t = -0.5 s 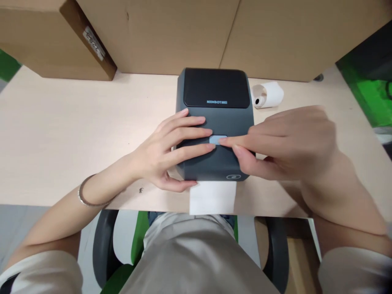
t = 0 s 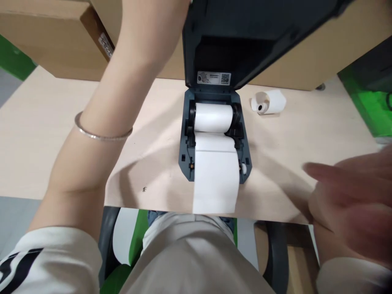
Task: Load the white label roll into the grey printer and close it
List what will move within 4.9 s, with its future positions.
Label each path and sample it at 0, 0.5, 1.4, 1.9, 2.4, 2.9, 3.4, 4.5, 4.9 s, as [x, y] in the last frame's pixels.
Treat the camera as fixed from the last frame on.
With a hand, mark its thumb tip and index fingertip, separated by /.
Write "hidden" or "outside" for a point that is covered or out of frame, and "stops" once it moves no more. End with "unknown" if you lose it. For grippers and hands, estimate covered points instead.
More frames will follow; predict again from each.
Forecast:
large white label roll: [213, 118] [213, 118] [277, 66] [249, 110] [254, 109] stops
small white label roll: [269, 103] [269, 103] hidden hidden [275, 101] [276, 108] [309, 71] [204, 112] [210, 124]

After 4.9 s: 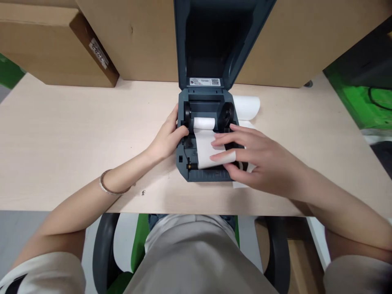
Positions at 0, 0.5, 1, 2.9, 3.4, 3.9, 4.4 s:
left hand: [187, 132]/[193, 102] [189, 131]/[194, 105] [194, 130]/[189, 104] [201, 187]/[214, 159] [202, 189]/[209, 164] [202, 190]/[211, 162] [202, 192]/[216, 161]
right hand: [226, 160]/[215, 168] [226, 166]/[219, 169] [218, 182]/[205, 162] [248, 184]/[222, 158] unknown

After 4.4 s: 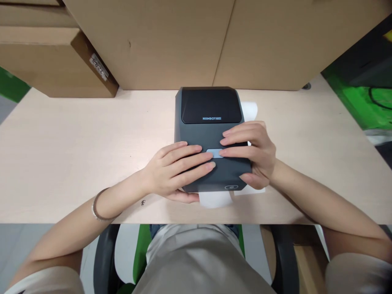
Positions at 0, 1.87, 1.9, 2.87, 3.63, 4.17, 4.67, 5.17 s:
large white label roll: [249, 111] [249, 111] [249, 111] [249, 111] [249, 111] [244, 114] [228, 117] [209, 119]
small white label roll: hidden [203, 130] [203, 130] [236, 98] [261, 108] stops
left hand: [202, 203]/[214, 171] [190, 135]/[170, 107] [190, 135]/[169, 106] [182, 136]/[188, 111] stops
right hand: [245, 173]/[219, 155] outside outside [217, 110]/[224, 98] [269, 99]/[266, 82] [243, 127]/[240, 106] unknown

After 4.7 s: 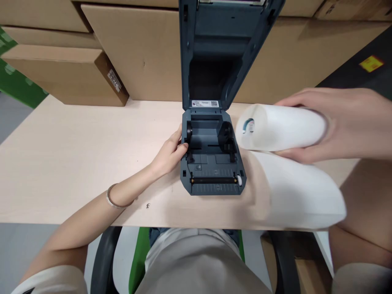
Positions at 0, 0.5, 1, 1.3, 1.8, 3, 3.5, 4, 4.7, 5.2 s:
large white label roll: [231, 127] [215, 129] [209, 132] stops
left hand: [188, 145]/[193, 120] [188, 143]/[192, 121] [188, 144]/[192, 122] [188, 143]/[190, 121] [187, 143]/[192, 121] [197, 216]/[216, 205] unknown

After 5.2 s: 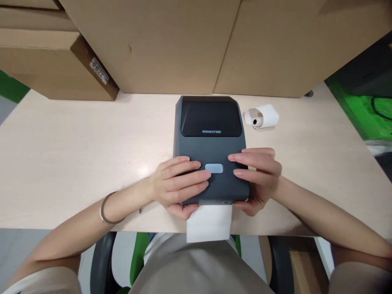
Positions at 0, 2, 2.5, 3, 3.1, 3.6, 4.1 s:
large white label roll: [204, 135] [204, 135] [204, 135] [204, 135] [204, 135] [202, 134] [278, 100]

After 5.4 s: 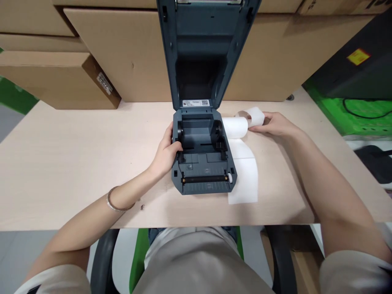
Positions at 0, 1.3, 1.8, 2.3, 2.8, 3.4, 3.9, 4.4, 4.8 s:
small white label roll: [252, 117] [195, 137] [198, 142] stops
left hand: [181, 148]/[181, 120] [184, 146]/[182, 119] [182, 146]/[182, 120] [183, 148]/[182, 122] [186, 147]/[181, 122] [189, 162]/[198, 139] [198, 208]/[210, 184] [197, 188]/[211, 185] [198, 193]/[207, 183]
right hand: [246, 127]/[247, 121] [201, 147]/[203, 145] [206, 165]/[206, 170] [209, 185]/[198, 183] [218, 193]/[205, 189] [221, 208]/[202, 201] [220, 152]/[209, 148] [225, 149]/[212, 153] [220, 152]/[211, 151]

